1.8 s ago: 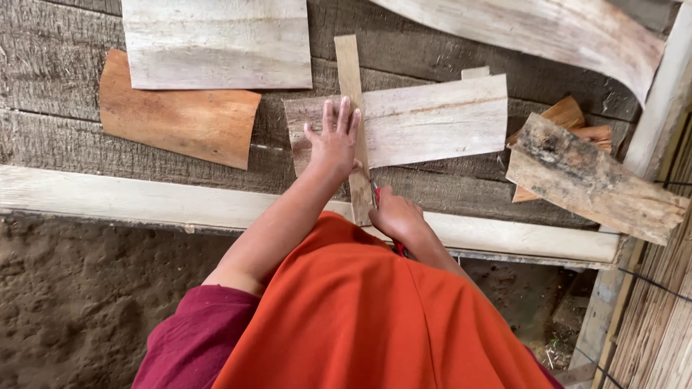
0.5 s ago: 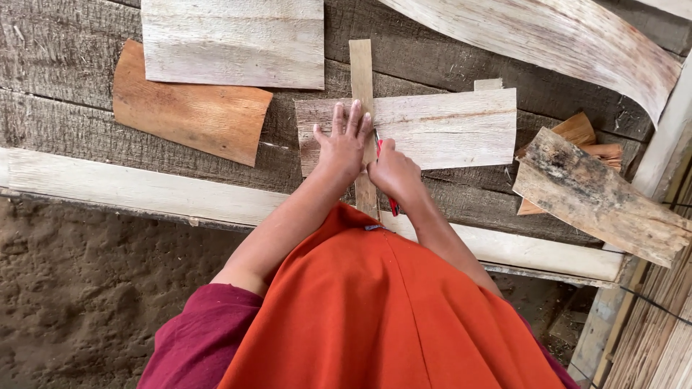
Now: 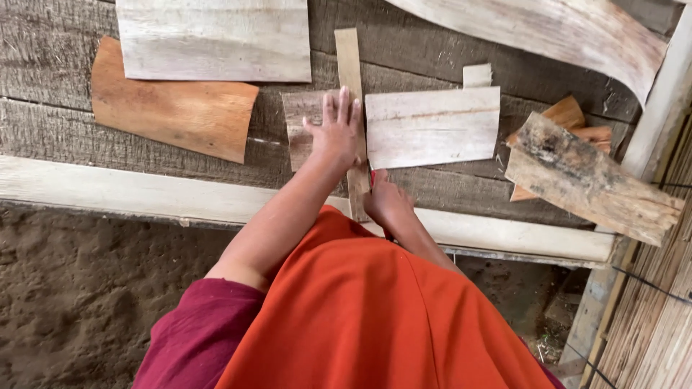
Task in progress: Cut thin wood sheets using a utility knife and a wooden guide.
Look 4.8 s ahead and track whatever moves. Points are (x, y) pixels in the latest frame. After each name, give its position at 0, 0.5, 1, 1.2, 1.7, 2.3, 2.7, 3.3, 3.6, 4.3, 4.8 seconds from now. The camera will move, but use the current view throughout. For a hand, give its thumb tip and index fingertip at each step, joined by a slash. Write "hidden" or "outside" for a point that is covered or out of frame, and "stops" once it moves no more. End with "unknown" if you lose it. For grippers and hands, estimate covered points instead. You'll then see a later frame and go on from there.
red utility knife: (375, 182) (371, 161) (375, 138) (351, 152) (360, 145) (363, 172) (400, 177) (416, 155) (369, 153) (410, 138) (436, 143)
narrow wooden guide strip: (354, 125) (357, 121) (367, 98) (366, 100) (367, 105) (365, 104) (365, 104) (365, 104) (353, 91) (416, 60) (455, 80)
pale rectangular wood sheet with brown streak: (432, 128) (432, 128) (432, 128) (432, 128) (432, 128) (432, 128) (432, 128) (432, 128) (425, 128) (423, 124) (350, 127)
small split pinkish wood piece: (309, 128) (309, 128) (330, 127) (326, 128) (325, 140) (334, 102) (438, 112) (511, 225) stops
left hand: (358, 165)/(358, 105) (354, 154)/(353, 107) (313, 129)/(293, 99) (307, 125)/(281, 103) (322, 121)/(308, 123) (317, 110)/(301, 106) (398, 133)/(384, 123) (373, 143)/(381, 126) (340, 122)/(338, 108) (345, 108)/(344, 103) (287, 98)/(282, 86)
right hand: (368, 194)/(378, 185) (355, 183)/(371, 163) (362, 154)/(378, 141) (343, 171)/(356, 146) (352, 164)/(363, 145) (362, 155)/(371, 146) (404, 151)/(407, 154) (392, 149)/(404, 148) (365, 163)/(372, 156) (384, 136)/(396, 144) (420, 123)/(434, 124)

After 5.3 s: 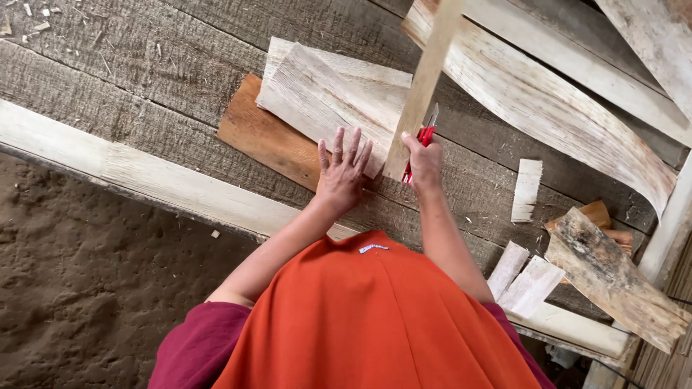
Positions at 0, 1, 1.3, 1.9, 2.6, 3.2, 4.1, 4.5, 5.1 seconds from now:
red utility knife: (423, 143) (434, 191) (436, 198) (457, 166) (464, 148) (415, 185) (445, 242) (414, 245) (475, 202)
narrow wooden guide strip: (424, 82) (409, 147) (409, 148) (384, 147) (384, 147) (403, 171) (477, 220) (443, 216) (487, 146)
pale rectangular wood sheet with brown streak: (330, 110) (293, 91) stops
long curved wood sheet with brown end: (541, 103) (541, 103) (541, 103) (541, 103) (509, 95) (507, 132) (467, 160) (473, 162) (495, 178)
left hand: (359, 183)/(370, 144) (385, 181)/(403, 152) (407, 207)/(430, 178) (422, 151)/(424, 135) (413, 124)/(409, 128) (409, 150)/(406, 166) (382, 164)/(378, 165) (399, 173)/(396, 176) (423, 192)/(425, 204)
right hand: (401, 140)/(405, 138) (422, 199)/(425, 197) (429, 208)/(434, 189) (445, 151)/(448, 150) (449, 141)/(454, 142) (405, 199)/(410, 196) (440, 224)/(452, 225) (386, 232)/(400, 234) (457, 202)/(472, 189)

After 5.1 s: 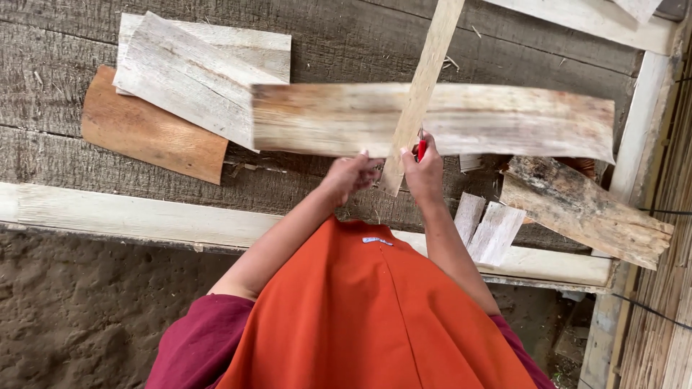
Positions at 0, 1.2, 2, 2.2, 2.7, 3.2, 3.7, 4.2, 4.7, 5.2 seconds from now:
red utility knife: (422, 149) (389, 153) (389, 161) (387, 167) (380, 177) (394, 168) (410, 130) (402, 134) stops
narrow wooden guide strip: (422, 89) (364, 112) (363, 112) (361, 109) (369, 110) (369, 109) (365, 111) stops
long curved wood sheet with brown end: (435, 120) (454, 121) (475, 118) stops
left hand: (368, 151)/(376, 163) (296, 138)/(285, 116) (365, 147)/(366, 121) (369, 144)/(364, 113) (374, 149)/(369, 114) (375, 154)/(370, 114) (373, 160)/(367, 113) stops
right hand: (402, 153)/(417, 137) (371, 157)/(377, 141) (380, 163)/(384, 150) (374, 169)/(381, 150) (366, 182)/(384, 149) (386, 170)/(391, 143) (399, 145)/(411, 102) (386, 148)/(410, 99) stops

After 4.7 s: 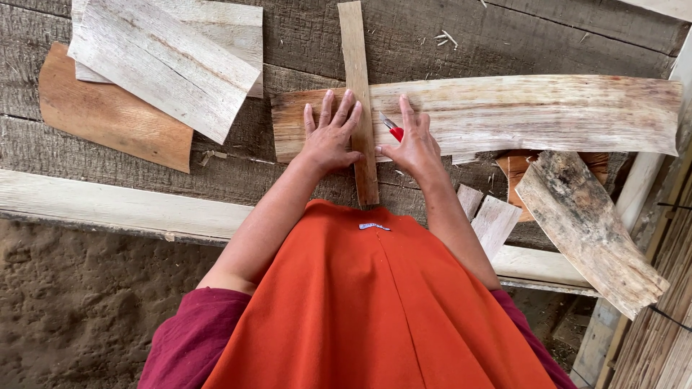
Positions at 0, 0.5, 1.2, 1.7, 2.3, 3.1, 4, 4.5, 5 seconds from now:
red utility knife: (396, 132) (393, 132) (394, 132) (395, 132) (395, 133) (406, 120) (404, 119) (405, 120) (392, 123)
right hand: (380, 150)/(406, 93) (378, 147)/(404, 93) (375, 147)/(405, 93) (374, 147)/(406, 93) (375, 147)/(407, 94) (395, 128)/(411, 93) (379, 141)/(415, 89) (380, 142)/(415, 91) (382, 116)/(386, 118)

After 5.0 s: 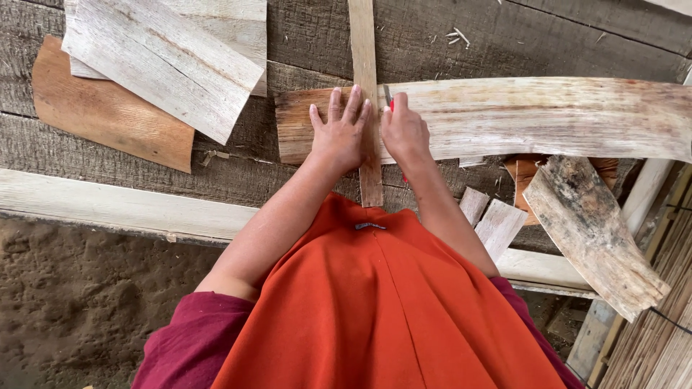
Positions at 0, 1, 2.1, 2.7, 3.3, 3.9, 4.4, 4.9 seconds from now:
red utility knife: (395, 121) (391, 147) (400, 210) (398, 153) (397, 136) (401, 173) (404, 209) (417, 189)
narrow wooden guide strip: (367, 97) (368, 97) (375, 100) (374, 97) (370, 88) (371, 91) (375, 91) (378, 90)
left hand: (367, 162)/(366, 106) (361, 157)/(370, 105) (376, 150)/(378, 97) (369, 150)/(374, 101) (366, 147)/(373, 95) (367, 146)/(372, 95) (380, 143)/(379, 88) (375, 148)/(379, 96)
right hand: (385, 114)/(389, 115) (373, 108)/(380, 109) (397, 191)/(394, 183) (394, 124)/(399, 126) (377, 91)/(386, 94) (384, 133)/(389, 132) (399, 178)/(393, 172) (400, 156)/(405, 156)

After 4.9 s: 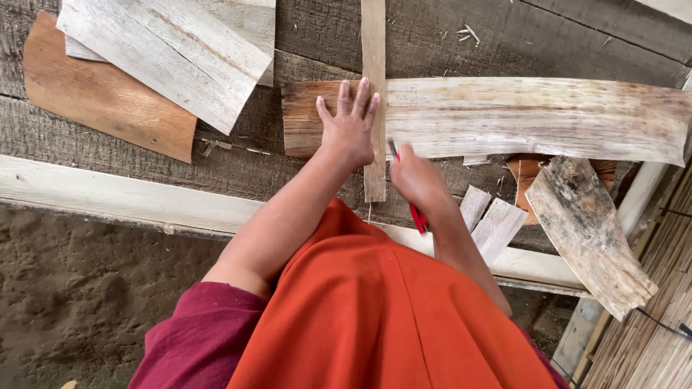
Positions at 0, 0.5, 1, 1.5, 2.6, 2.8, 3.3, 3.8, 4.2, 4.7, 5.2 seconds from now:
red utility knife: (411, 197) (393, 134) (401, 154) (404, 192) (398, 140) (400, 146) (404, 193) (423, 203) (404, 148) (397, 133) (404, 143)
right hand: (394, 164)/(399, 162) (381, 95)/(389, 99) (384, 112)/(392, 114) (389, 153)/(394, 152) (377, 97)/(387, 100) (378, 104)/(387, 109) (391, 154)/(392, 152) (404, 177)/(404, 181) (390, 117)/(397, 121) (384, 93)/(391, 94) (376, 95)/(390, 103)

